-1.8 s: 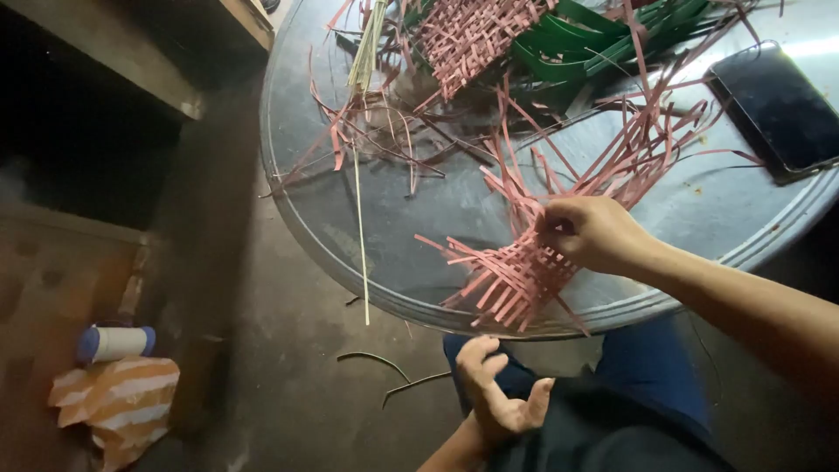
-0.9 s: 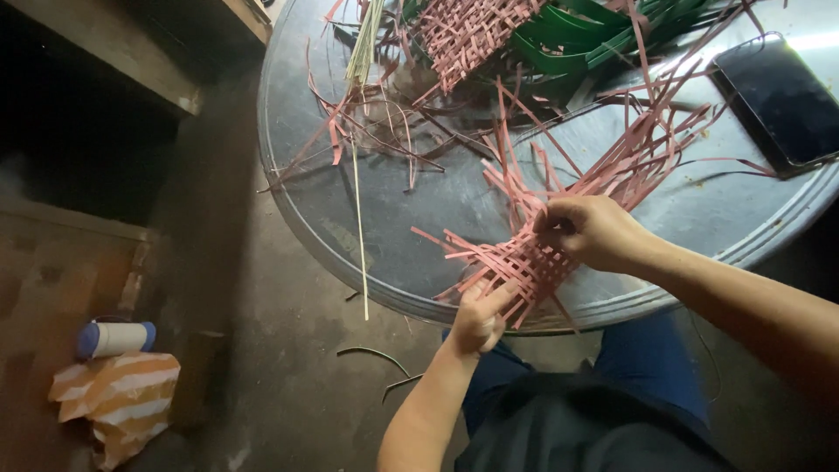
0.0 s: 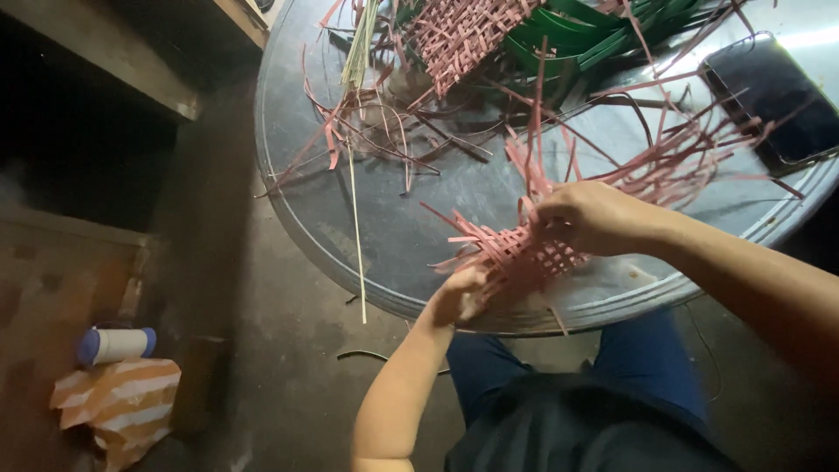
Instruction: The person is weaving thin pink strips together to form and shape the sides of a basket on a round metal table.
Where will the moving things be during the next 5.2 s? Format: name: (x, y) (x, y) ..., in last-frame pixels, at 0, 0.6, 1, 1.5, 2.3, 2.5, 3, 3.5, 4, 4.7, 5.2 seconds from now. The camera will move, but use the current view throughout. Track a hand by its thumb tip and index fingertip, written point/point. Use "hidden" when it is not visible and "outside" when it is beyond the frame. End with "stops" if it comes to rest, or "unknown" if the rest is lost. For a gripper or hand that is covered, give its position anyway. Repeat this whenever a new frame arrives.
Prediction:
pink woven basket in progress: (537, 254) (549, 250) (553, 251) (555, 251) (558, 250) (558, 251) (555, 256) (555, 254) (553, 249) (550, 252) (559, 252)
left hand: (532, 254)/(555, 239) (488, 253)/(507, 267) (468, 228)/(526, 248) (463, 235)/(542, 235) (466, 236)/(545, 240) (465, 237)/(543, 244) (477, 237)/(541, 244) (505, 240)/(525, 243) (514, 246)/(524, 244) (513, 233)/(524, 238) (521, 234)/(527, 239)
right hand: (542, 236)/(538, 237) (544, 230)/(545, 226) (537, 231)/(539, 223) (547, 239)/(544, 230) (544, 209)/(553, 219) (542, 208)/(555, 219) (548, 230)/(562, 238) (547, 209)/(558, 219) (546, 204)/(552, 213) (559, 226)/(567, 223) (571, 301)/(571, 310)

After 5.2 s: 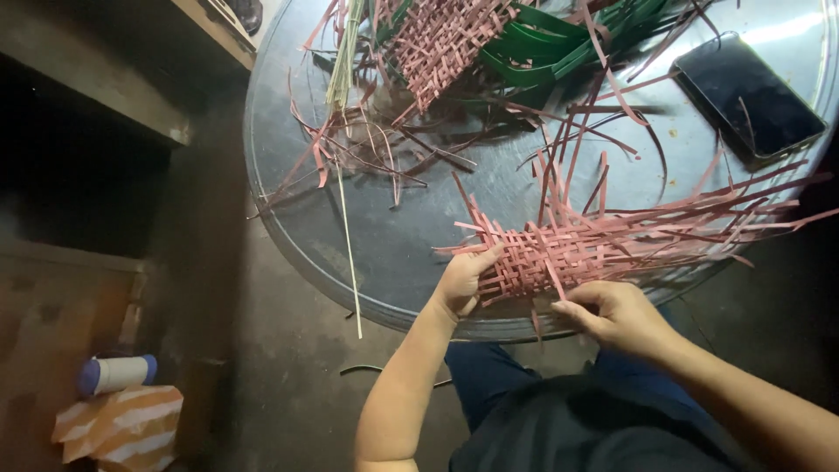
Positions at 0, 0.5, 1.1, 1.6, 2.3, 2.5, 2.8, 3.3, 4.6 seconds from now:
left hand: (507, 242)/(513, 247) (498, 240)/(504, 248) (539, 289)/(526, 221) (544, 279)/(533, 221) (537, 295)/(533, 234) (544, 280)/(528, 236) (542, 273)/(539, 234) (542, 275)/(523, 261) (541, 267)/(527, 258)
right hand: (559, 306)/(561, 316) (561, 320)/(576, 330) (567, 299)/(568, 307) (569, 301)/(567, 305) (585, 327)/(588, 326) (578, 302)/(575, 299) (570, 262)/(564, 266) (560, 259)/(557, 258) (555, 254)/(558, 255)

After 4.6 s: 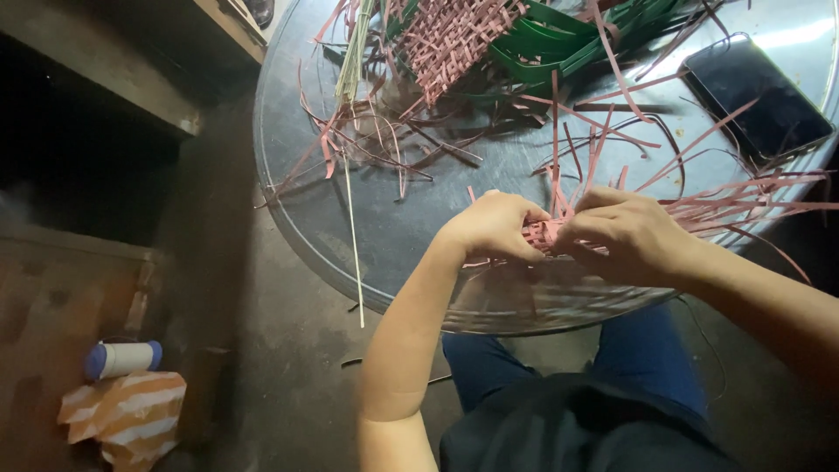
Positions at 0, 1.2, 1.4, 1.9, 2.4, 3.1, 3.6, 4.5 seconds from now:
left hand: (547, 257)/(533, 249) (549, 257)/(529, 244) (546, 262)/(549, 238) stops
right hand: (561, 244)/(564, 245) (572, 246)/(574, 251) (571, 252)/(575, 251) (573, 253)/(567, 249) (562, 246)/(568, 249) (564, 246)/(562, 247) (562, 248)/(565, 243) (568, 262)/(555, 247)

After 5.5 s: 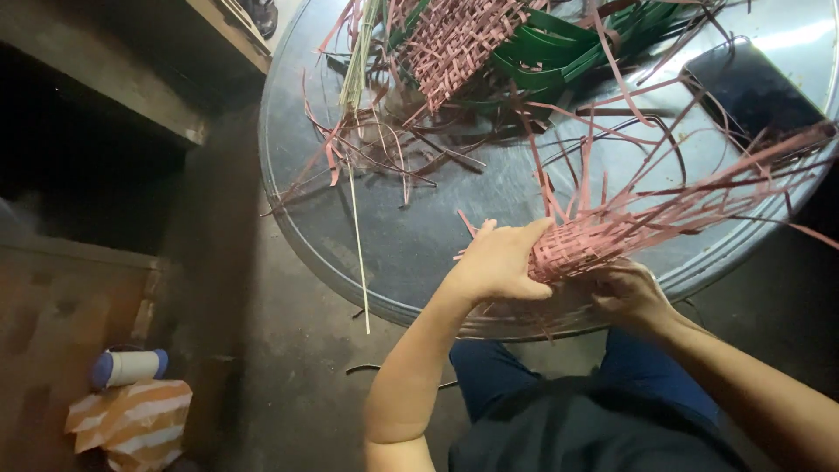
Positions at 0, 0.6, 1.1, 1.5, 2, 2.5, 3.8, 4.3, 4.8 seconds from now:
pink woven basket in progress: (566, 250) (565, 253) (550, 243) stops
left hand: (552, 298)/(553, 222) (550, 297)/(559, 228) (548, 273)/(545, 236) (553, 272)/(569, 235) (549, 263)/(567, 243) (553, 263)/(567, 245) stops
right hand: (580, 290)/(578, 282) (575, 281)/(582, 288) (579, 287)/(570, 272) (578, 278)/(578, 282) (566, 262)/(565, 271) (565, 268)/(564, 270) (572, 267)/(559, 267) (581, 273)/(560, 270) (572, 259)/(569, 266)

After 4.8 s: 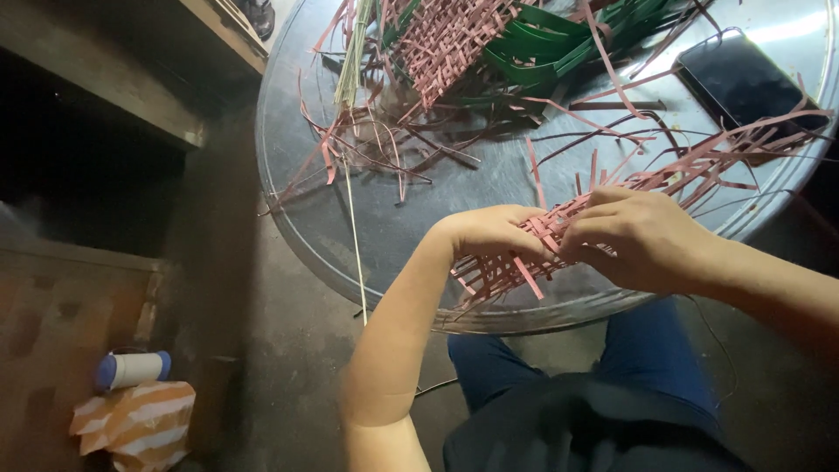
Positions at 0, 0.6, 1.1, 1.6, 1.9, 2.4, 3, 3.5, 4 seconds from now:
pink woven basket in progress: (547, 237) (550, 239) (554, 240) (555, 236) (554, 239) (541, 226) (553, 227) (557, 260) (548, 266)
left hand: (548, 255)/(561, 244) (547, 258)/(560, 244) (549, 262)/(563, 241) (559, 273)/(559, 215) (530, 283)/(548, 191) (475, 308)/(451, 295) (496, 293)/(470, 273) (493, 315)/(495, 275) (497, 302)/(520, 283)
right hand: (568, 250)/(565, 258) (572, 259)/(565, 256) (563, 258)/(579, 246) (576, 256)/(591, 244) (571, 287)/(558, 213) (579, 236)/(576, 198) (622, 246)/(595, 200) (612, 260)/(613, 265) (598, 268)/(602, 269)

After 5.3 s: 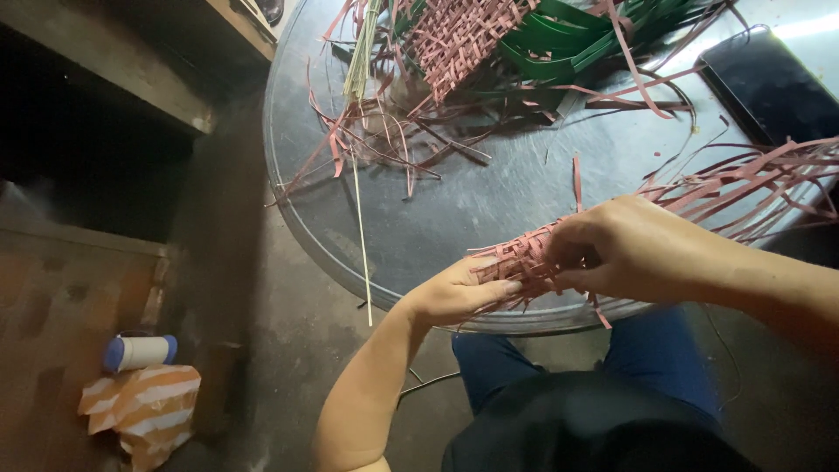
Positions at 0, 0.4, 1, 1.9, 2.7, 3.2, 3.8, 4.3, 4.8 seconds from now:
pink woven basket in progress: (543, 260) (542, 262) (543, 264) (545, 266) (542, 262) (543, 260) (534, 242) (543, 256) (551, 231)
left hand: (521, 284)/(547, 270) (520, 283)/(544, 262) (518, 285)/(545, 260) (504, 328)/(553, 263) (517, 326)/(550, 279) (520, 327)/(550, 271) (501, 306)/(514, 294) (527, 311)/(514, 297) (526, 320)/(495, 292)
right hand: (560, 281)/(555, 273) (560, 270)/(549, 254) (558, 264)/(555, 252) (553, 270)/(559, 254) (549, 274)/(535, 266) (577, 268)/(533, 268) (607, 313)/(591, 291) (589, 231)/(586, 239) (605, 247)/(624, 243)

